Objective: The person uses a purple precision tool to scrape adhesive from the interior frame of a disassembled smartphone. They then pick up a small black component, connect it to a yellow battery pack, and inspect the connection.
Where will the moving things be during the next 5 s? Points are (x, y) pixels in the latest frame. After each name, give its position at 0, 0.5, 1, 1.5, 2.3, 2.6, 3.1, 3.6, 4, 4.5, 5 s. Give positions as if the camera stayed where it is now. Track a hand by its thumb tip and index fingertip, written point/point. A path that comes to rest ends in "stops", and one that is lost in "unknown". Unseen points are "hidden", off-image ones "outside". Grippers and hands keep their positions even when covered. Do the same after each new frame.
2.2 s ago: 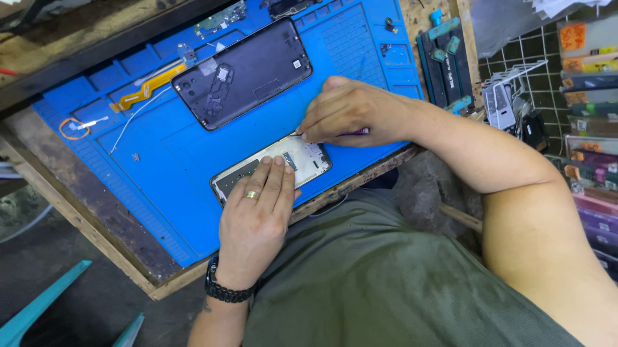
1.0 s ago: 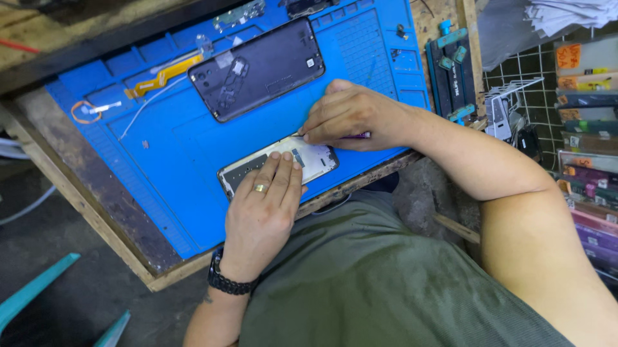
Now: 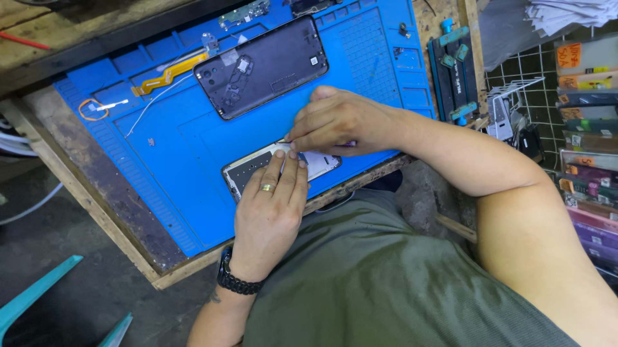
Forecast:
purple precision knife: (328, 143) (330, 142) (329, 144) (316, 148) (309, 148) (310, 148) (289, 153) (279, 157) (275, 157) (267, 159) (268, 158)
left hand: (302, 184)/(299, 159) (302, 184)/(299, 160) (296, 189)/(297, 161) (299, 189)/(298, 161) (297, 193)/(296, 163) (298, 194)/(294, 162) stops
right hand: (315, 156)/(295, 150) (315, 156)/(294, 149) (312, 158)/(291, 152) (300, 162)/(281, 155) (292, 165)/(272, 157) (293, 162)/(273, 155) (281, 172)/(254, 165) (272, 176)/(246, 170) (267, 178)/(241, 172) (257, 178)/(237, 174) (258, 175)/(240, 173)

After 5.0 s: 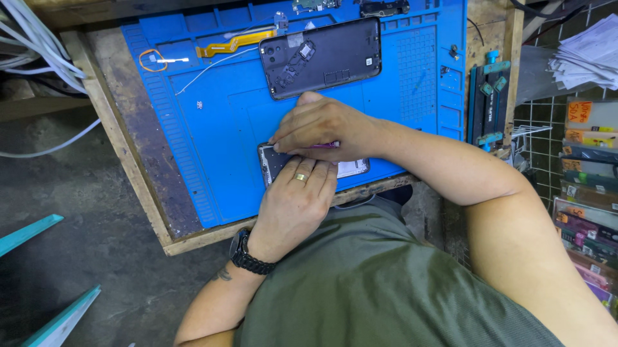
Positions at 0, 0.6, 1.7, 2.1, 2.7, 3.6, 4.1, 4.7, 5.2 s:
purple precision knife: (309, 146) (306, 143) (364, 191) (357, 166) (347, 170) (344, 177) (345, 155) (348, 153) (343, 147)
silver phone inner frame: (313, 159) (312, 161) (309, 202) (301, 198) (301, 194) (301, 193) (300, 198) stops
left hand: (325, 190)/(330, 162) (323, 192)/(328, 161) (297, 201)/(309, 186) (287, 201)/(304, 178) (283, 203)/(303, 178) (285, 201)/(302, 177) (281, 200)/(301, 178) stops
right hand: (295, 160)/(281, 153) (291, 154)/(283, 144) (347, 208)/(337, 188) (338, 164)/(334, 151) (327, 166)/(325, 152) (324, 171)/(318, 153) (329, 162)/(317, 148) (329, 159)/(317, 148) (326, 157)/(312, 145)

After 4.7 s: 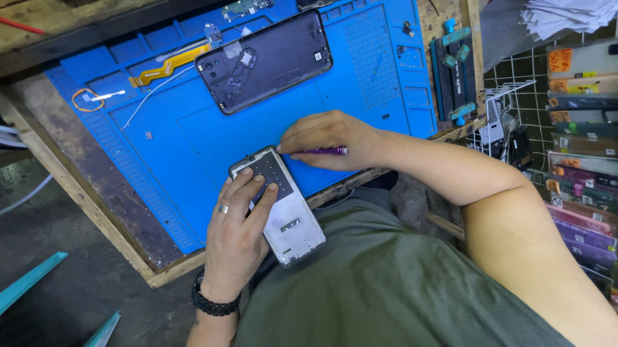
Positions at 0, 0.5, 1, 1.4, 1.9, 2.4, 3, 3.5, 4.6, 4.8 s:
purple precision knife: (314, 151) (308, 146) (310, 145) (303, 149) (303, 151) (313, 145) (317, 181) (313, 196) stops
right hand: (297, 162)/(281, 153) (293, 161)/(276, 151) (295, 160)/(278, 150) (287, 163)/(270, 155) (285, 166)/(269, 158) (294, 156)/(284, 150) (295, 177)/(290, 163) (292, 181)/(287, 166) (286, 179)/(282, 164) (286, 177)/(279, 163)

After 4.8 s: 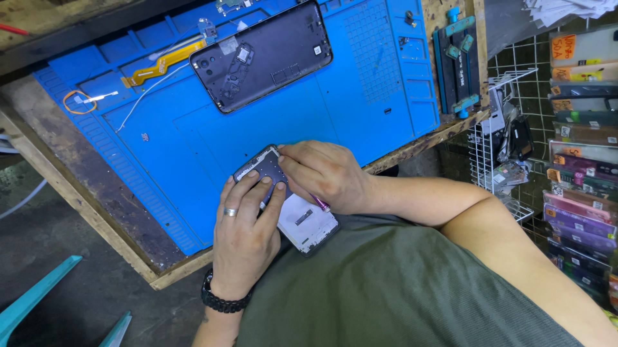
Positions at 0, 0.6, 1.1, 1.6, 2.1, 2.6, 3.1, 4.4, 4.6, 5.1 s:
purple precision knife: (311, 192) (314, 183) (316, 190) (316, 166) (315, 165) (322, 149) (334, 149) (343, 152) (344, 152) (341, 143)
left hand: (270, 207)/(282, 184) (265, 211)/(281, 184) (266, 210)/(279, 184) (262, 214)/(279, 185) (261, 216)/(278, 185) (260, 216)/(278, 186) (259, 218)/(272, 188) (233, 164)/(242, 155) (235, 165)/(242, 157) (80, 201)/(82, 201)
right hand: (288, 173)/(281, 159) (293, 173)/(283, 157) (292, 173)/(282, 157) (290, 169)/(279, 153) (290, 167)/(279, 153) (300, 157)/(292, 142) (309, 161)/(303, 148) (318, 164)/(312, 153) (320, 164)/(313, 153) (316, 151)/(309, 140)

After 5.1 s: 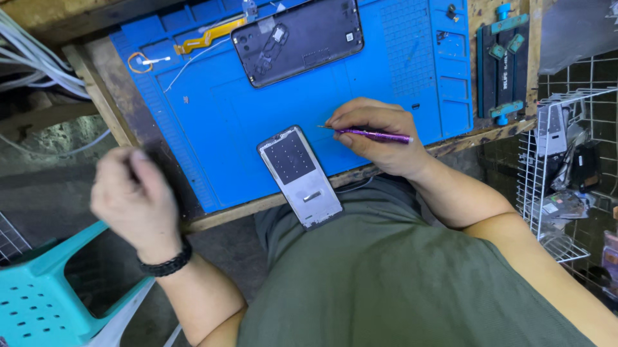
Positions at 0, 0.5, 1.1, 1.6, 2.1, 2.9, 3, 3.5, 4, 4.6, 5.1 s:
purple precision knife: (368, 134) (361, 138) (365, 145) (369, 148) (369, 153) (364, 151) (366, 152) (399, 124) (404, 123) (402, 125) (394, 114)
silver phone inner frame: (299, 177) (299, 177) (299, 177) (299, 177) (299, 177) (306, 177) (309, 179) (286, 157) (296, 147) stops
small black plastic component: (271, 49) (271, 49) (271, 49) (271, 49) (271, 49) (271, 49) (271, 49) (271, 49) (284, 57) (285, 62) (282, 63)
left hand: (144, 157)/(145, 158) (188, 145)/(182, 140) (226, 112)/(219, 113) (192, 105)/(184, 108) (131, 168)/(117, 163) (333, 177)/(284, 129) (336, 178)/(288, 127) (315, 167)/(319, 121) (293, 92)/(278, 64) (284, 71)/(277, 62) (275, 69)/(267, 50)
right hand: (342, 140)/(336, 128) (337, 140)/(331, 127) (341, 148)/(335, 137) (342, 152)/(338, 140) (341, 154)/(337, 142) (339, 153)/(336, 133) (342, 152)/(340, 132) (374, 120)/(372, 100) (379, 118)/(378, 100) (375, 121)/(375, 102) (368, 106)/(360, 87)

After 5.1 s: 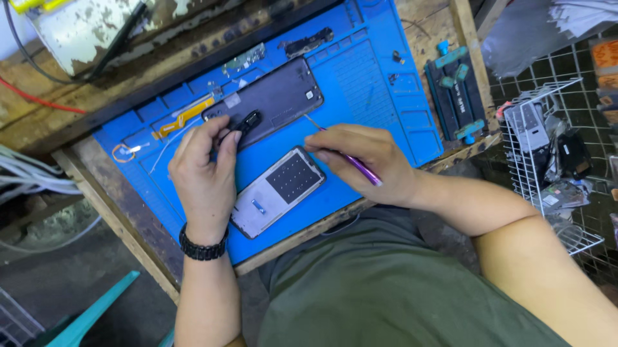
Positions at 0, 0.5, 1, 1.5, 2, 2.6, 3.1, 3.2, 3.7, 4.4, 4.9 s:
purple precision knife: (349, 157) (288, 92) (282, 102) (270, 109) (274, 105) (278, 116) (286, 110) (291, 110) (286, 118) stops
small black plastic component: (242, 126) (243, 118) (245, 119) (244, 121) (241, 120) (243, 124) (246, 123) (248, 124) (241, 144) (248, 140) (243, 144)
left hand: (236, 133)/(225, 120) (236, 131)/(226, 131) (244, 128)/(228, 122) (246, 130)/(229, 132) (239, 129)/(223, 131) (245, 132)/(229, 137) (225, 123)/(215, 120) (225, 127)/(216, 123) (250, 137)/(250, 129) (240, 128)/(251, 126) (252, 139)/(253, 132)
right hand: (324, 154)/(312, 139) (262, 108)/(247, 88) (261, 113)/(247, 89) (260, 119)/(240, 98) (263, 113)/(246, 92) (270, 127)/(250, 109) (267, 113)/(257, 95) (265, 116)/(255, 97) (261, 130)/(251, 117) (261, 128)/(252, 118) (258, 125)/(250, 114)

